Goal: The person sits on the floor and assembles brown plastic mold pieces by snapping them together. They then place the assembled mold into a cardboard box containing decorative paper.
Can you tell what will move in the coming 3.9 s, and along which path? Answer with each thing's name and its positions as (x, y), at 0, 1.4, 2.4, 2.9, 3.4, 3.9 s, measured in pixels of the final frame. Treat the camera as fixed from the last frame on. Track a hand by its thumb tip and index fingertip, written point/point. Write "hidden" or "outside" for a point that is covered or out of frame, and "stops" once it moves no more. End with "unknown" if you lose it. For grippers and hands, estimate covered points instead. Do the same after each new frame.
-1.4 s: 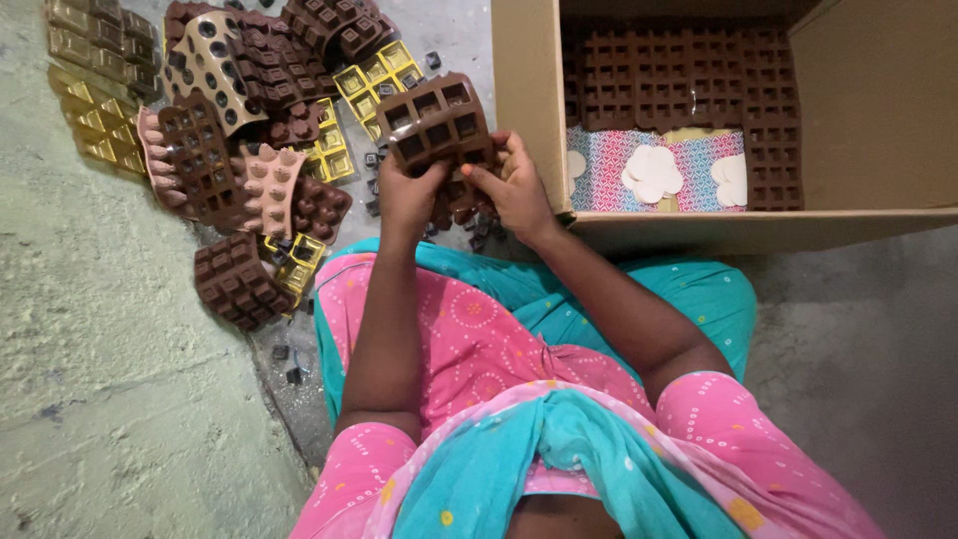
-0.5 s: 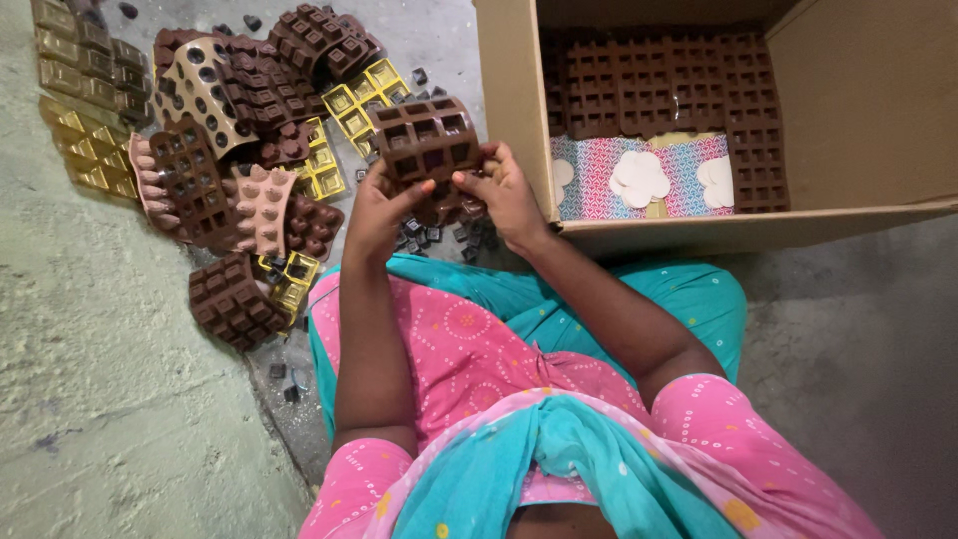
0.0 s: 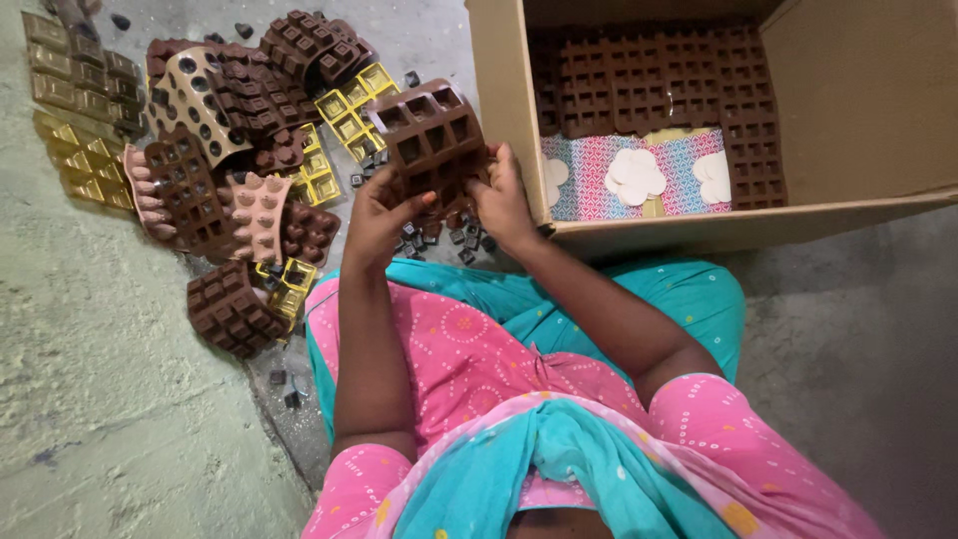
brown silicone mold with square cavities: (430, 144) (426, 158) (402, 159) (414, 160) (416, 149) (393, 149)
left hand: (431, 198)/(422, 160) (410, 189)/(408, 157) (407, 184)/(382, 157) (436, 212)/(403, 149) (435, 214)/(403, 150) (389, 193)/(363, 155)
right hand: (465, 177)/(475, 147) (444, 184)/(458, 157) (430, 227)/(441, 163) (453, 193)/(462, 177) (462, 184)/(469, 170) (431, 201)/(434, 189)

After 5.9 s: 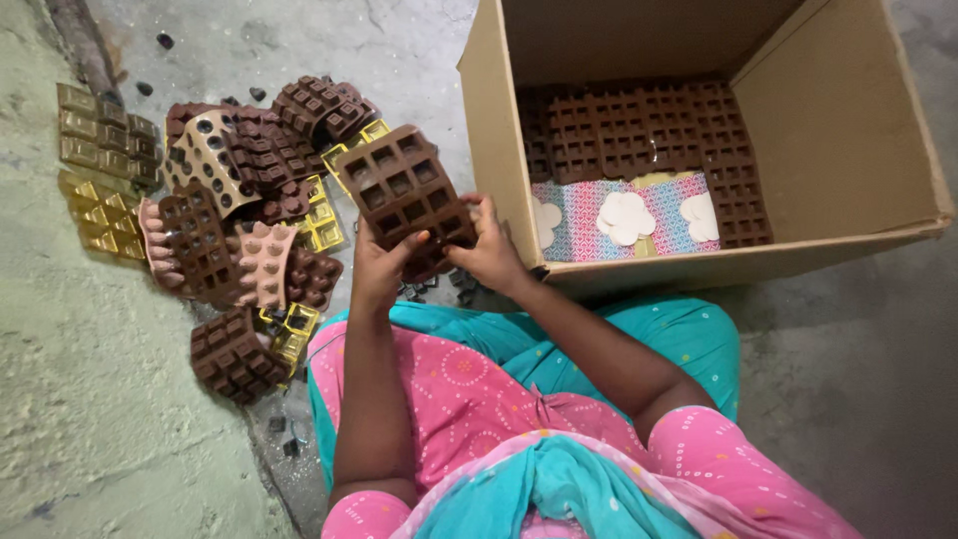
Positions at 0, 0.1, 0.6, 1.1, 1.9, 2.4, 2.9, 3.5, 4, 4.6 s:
brown silicone mold with square cavities: (407, 202) (416, 206) (444, 221) (444, 221) (420, 246) (550, 169) (720, 131) (837, 114) (733, 129) (657, 127)
left hand: (425, 235)/(394, 197) (425, 240)/(397, 196) (419, 229)/(414, 189) (372, 221)/(414, 182) (408, 236)/(396, 207) (400, 248)/(416, 209) (493, 234)/(493, 230) (806, 147)/(792, 66) (717, 117)/(704, 74) (648, 129)/(640, 116)
right hand: (444, 249)/(459, 198) (443, 250)/(458, 187) (462, 230)/(471, 184) (497, 199)/(470, 185) (446, 256)/(450, 218) (575, 189)/(599, 142) (768, 136)/(813, 98) (834, 130)/(883, 98) (779, 135)/(799, 108) (686, 116)/(696, 91)

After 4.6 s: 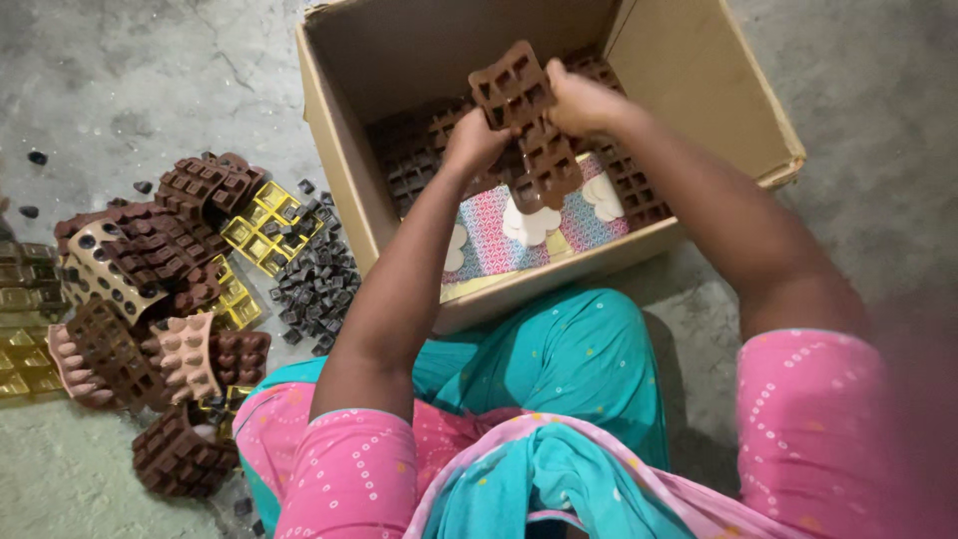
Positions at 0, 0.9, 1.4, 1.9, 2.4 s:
brown silicone mold with square cavities: (525, 127) (541, 189) (561, 199) (572, 210) (573, 209)
left hand: (516, 132)/(507, 120) (526, 198)/(509, 200) (538, 210)/(527, 192) (536, 212)/(522, 192) (541, 211)/(520, 198)
right hand: (548, 112)/(552, 84) (550, 171)/(547, 157) (565, 184)/(552, 160) (593, 201)/(597, 201) (588, 193)/(594, 196)

